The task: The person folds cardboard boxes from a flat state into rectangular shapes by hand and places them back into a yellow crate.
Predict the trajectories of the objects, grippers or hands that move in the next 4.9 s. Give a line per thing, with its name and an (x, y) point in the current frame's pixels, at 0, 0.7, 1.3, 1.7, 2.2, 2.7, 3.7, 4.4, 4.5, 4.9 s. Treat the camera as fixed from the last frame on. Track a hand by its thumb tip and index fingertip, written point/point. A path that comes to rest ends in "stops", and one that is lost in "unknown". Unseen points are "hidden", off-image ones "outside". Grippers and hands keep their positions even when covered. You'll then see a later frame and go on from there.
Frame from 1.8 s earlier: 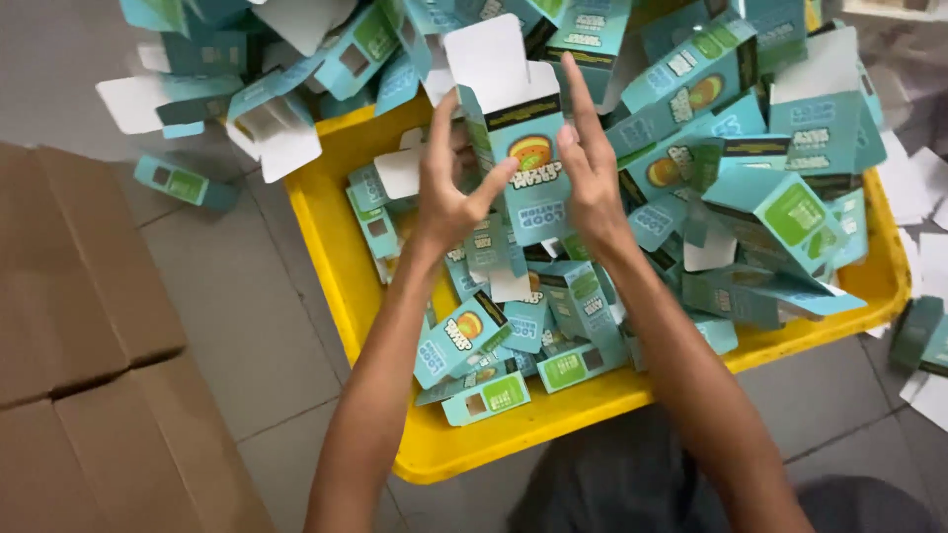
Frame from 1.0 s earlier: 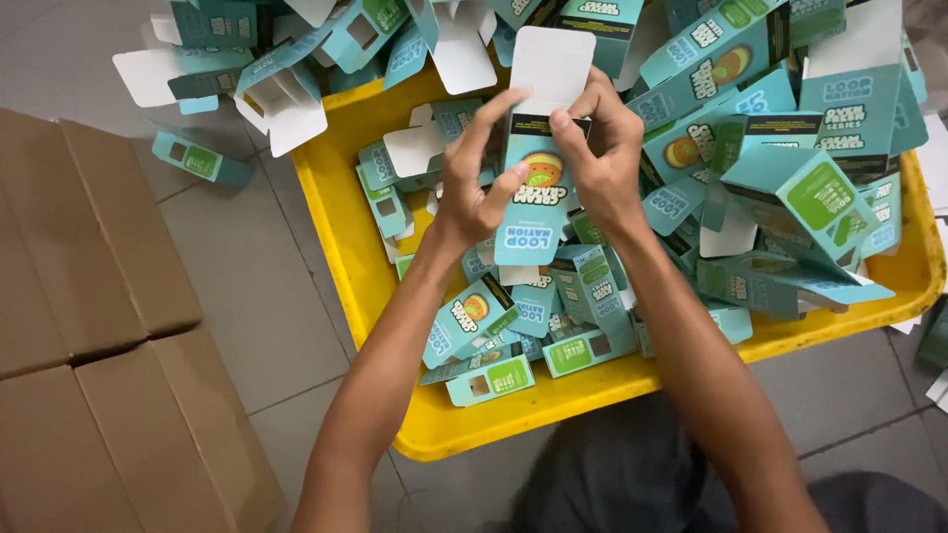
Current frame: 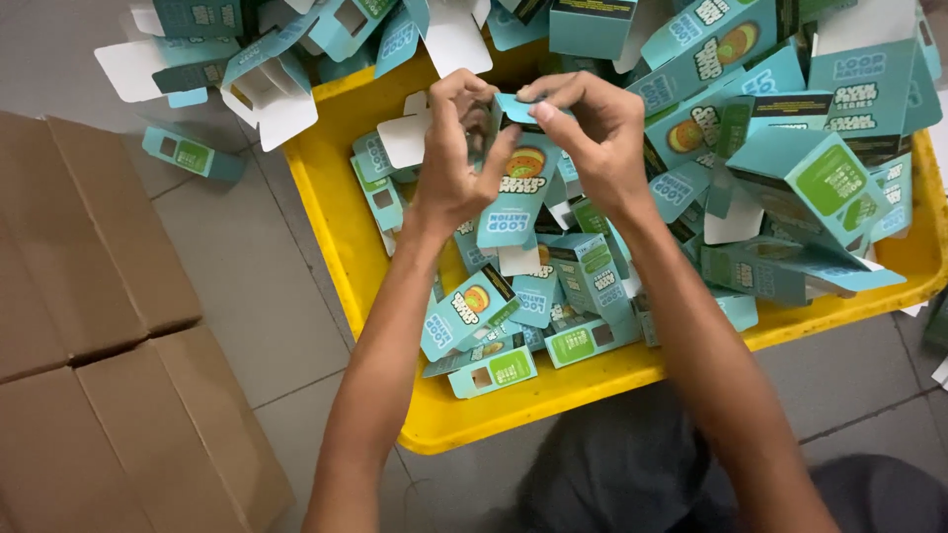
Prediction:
teal cream cracker box: (517, 170) (526, 172) (523, 179) (521, 183) (511, 170) (504, 165) (793, 132) (830, 96) stops
teal cream cracker box: (512, 224) (512, 224) (512, 224) (512, 224) (512, 224) (512, 224) (512, 224) (512, 224) (514, 238) (547, 169)
left hand: (514, 133)/(481, 82) (532, 145)/(517, 100) (532, 149)/(516, 88) (527, 147)/(512, 87) (505, 121)/(503, 96) (494, 109)/(490, 83) (464, 104)/(487, 78) (507, 232)/(475, 194) (504, 219)/(486, 191) (472, 111)/(486, 115)
right hand: (540, 115)/(540, 120) (536, 121)/(531, 96) (540, 125)/(529, 104) (542, 120)/(527, 99) (524, 146)/(535, 72) (531, 134)/(537, 86) (691, 65)/(650, 44) (518, 183)/(519, 176) (516, 202)/(526, 183) (574, 108)/(561, 100)

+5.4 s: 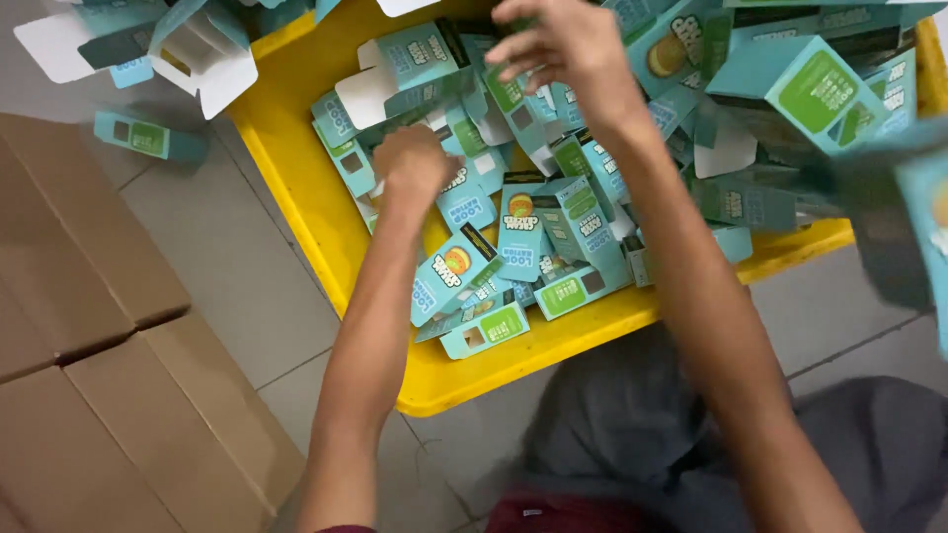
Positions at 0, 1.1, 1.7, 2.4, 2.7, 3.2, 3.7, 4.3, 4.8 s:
teal cream cracker box: (907, 222) (834, 354) stops
teal cream cracker box: (453, 139) (489, 143) (496, 133) (470, 81) (471, 60) (493, 79) (516, 120) (508, 135) (500, 134)
left hand: (457, 163)/(422, 160) (449, 52)/(486, 90) (477, 81)/(495, 62) (468, 71)/(416, 7) (488, 55)/outside (465, 59)/outside (489, 80)/(502, 10) (474, 61)/(447, 15) (495, 73)/(447, 13)
right hand: (551, 12)/(499, 14) (474, 70)/(461, 41) (491, 59)/(476, 24) (485, 72)/outside (485, 45)/(494, 6) (523, 19)/outside (561, 3)/(543, 68) (559, 15)/(502, 10) (505, 64)/(492, 34)

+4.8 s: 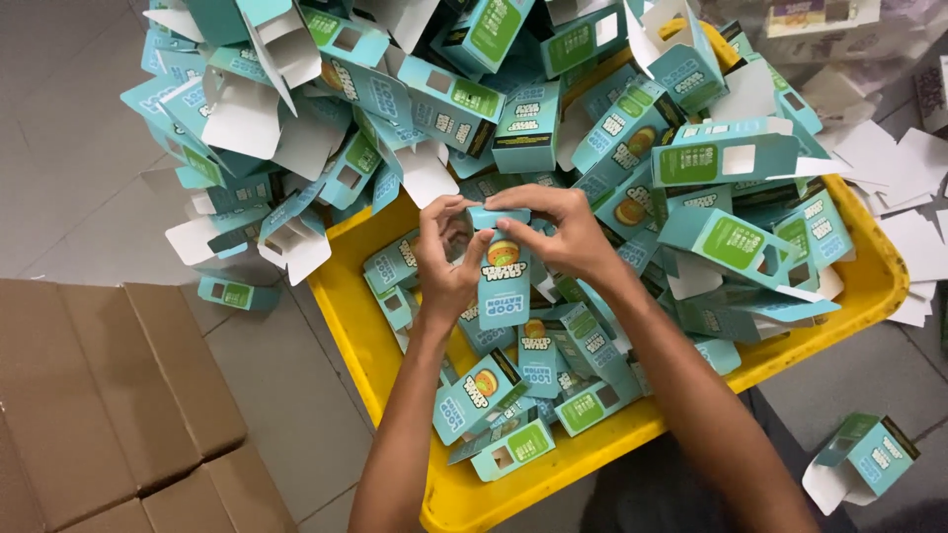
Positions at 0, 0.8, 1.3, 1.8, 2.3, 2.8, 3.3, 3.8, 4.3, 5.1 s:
teal cream cracker box: (502, 268) (495, 254) (494, 252) (492, 255) (490, 254) (488, 258) (488, 255) (485, 261) (495, 247) (716, 229)
left hand: (494, 229)/(460, 194) (511, 239)/(477, 182) (501, 233)/(480, 199) (501, 232)/(482, 199) (470, 218)/(469, 195) (466, 217)/(470, 196) (473, 217)/(476, 198) (468, 218)/(472, 202) (418, 213)/(441, 180) (469, 304)/(447, 271)
right hand: (501, 223)/(490, 205) (506, 207)/(492, 196) (496, 212)/(494, 189) (502, 210)/(499, 195) (507, 215)/(501, 173) (500, 216)/(496, 194) (510, 204)/(503, 193) (502, 216)/(499, 205) (525, 190)/(518, 175) (528, 232)/(512, 239)

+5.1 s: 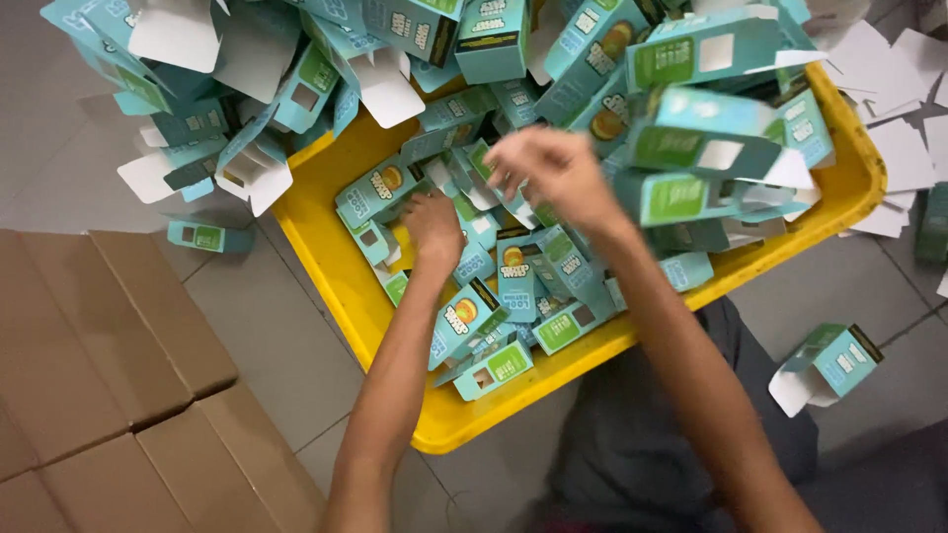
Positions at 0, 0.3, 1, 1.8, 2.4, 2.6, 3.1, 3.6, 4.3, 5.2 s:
teal cream cracker box: (705, 133) (607, 162) stops
teal cream cracker box: (462, 212) (464, 222) (469, 181) (460, 207) (464, 211) (466, 210) (480, 223) (483, 223) (459, 209) (476, 208)
left hand: (456, 238)/(431, 204) (457, 245)/(437, 217) (451, 193)/(433, 164) (475, 250)/(460, 161) (483, 251)/(467, 171) (485, 246)/(469, 168) (469, 255)/(479, 210) (471, 263)/(477, 220) (459, 191)/(439, 213) (466, 218)/(463, 173)
right hand: (506, 144)/(490, 154) (489, 237)/(485, 231) (460, 225)/(491, 134) (451, 256)/(462, 157) (458, 259)/(451, 178) (456, 263)/(448, 180) (458, 264)/(480, 213) (463, 258)/(475, 221) (473, 224)/(486, 137) (482, 194)/(480, 123)

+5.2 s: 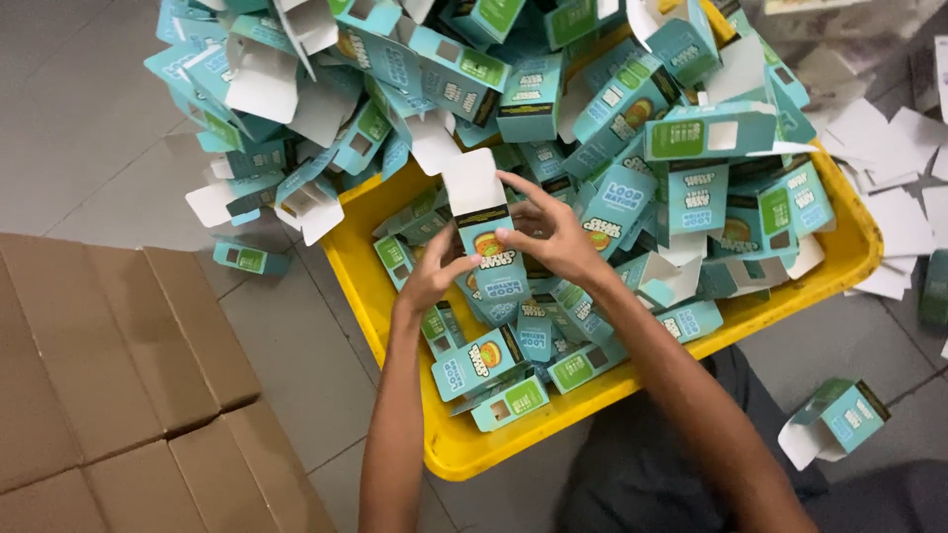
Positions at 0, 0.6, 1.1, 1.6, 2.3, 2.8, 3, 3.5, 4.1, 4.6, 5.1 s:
teal cream cracker box: (492, 247) (492, 251) (501, 284) (490, 274) stops
left hand: (482, 256)/(481, 214) (480, 247)/(461, 186) (484, 251)/(484, 242) (485, 244)/(458, 219) (493, 253)/(475, 214) (495, 253)/(478, 211) (495, 252)/(480, 212) (495, 256)/(484, 215) (478, 242)/(466, 216) stops
right hand: (499, 235)/(500, 173) (500, 230)/(503, 199) (495, 239)/(503, 240) (502, 234)/(496, 229) (498, 246)/(489, 230) (501, 236)/(493, 220) stops

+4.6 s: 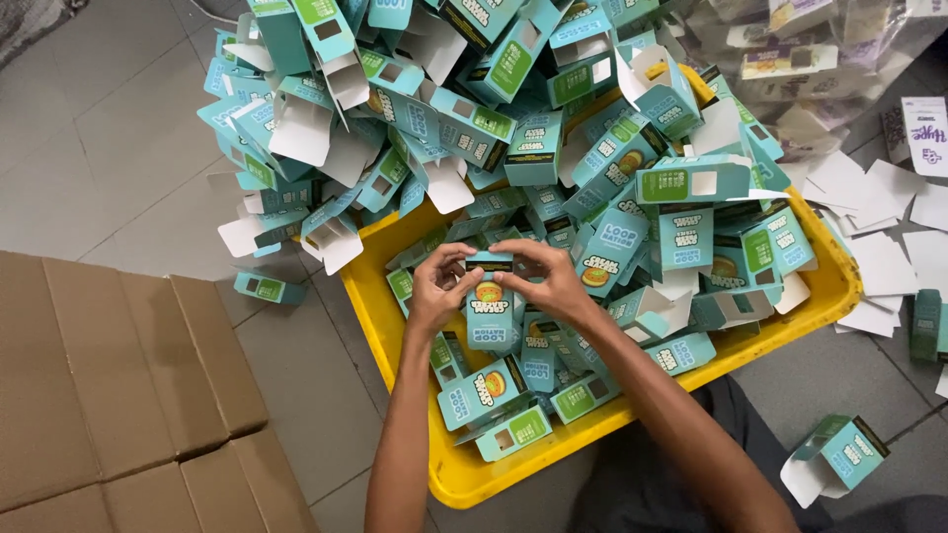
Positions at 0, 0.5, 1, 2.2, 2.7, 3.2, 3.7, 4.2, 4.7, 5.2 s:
teal cream cracker box: (490, 302) (489, 302) (492, 303) (698, 136) stops
teal cream cracker box: hidden hidden hidden (488, 298) (483, 291) (493, 294) (489, 293) (482, 289) (497, 299) (505, 310)
right hand: (497, 277)/(493, 248) (499, 274)/(493, 248) (501, 271)/(495, 251) (499, 305)/(507, 295) (490, 325)/(521, 276) (486, 337)/(517, 299) (476, 330)/(520, 282) (475, 337)/(475, 257) (488, 313)/(496, 286) (503, 320)/(515, 302)

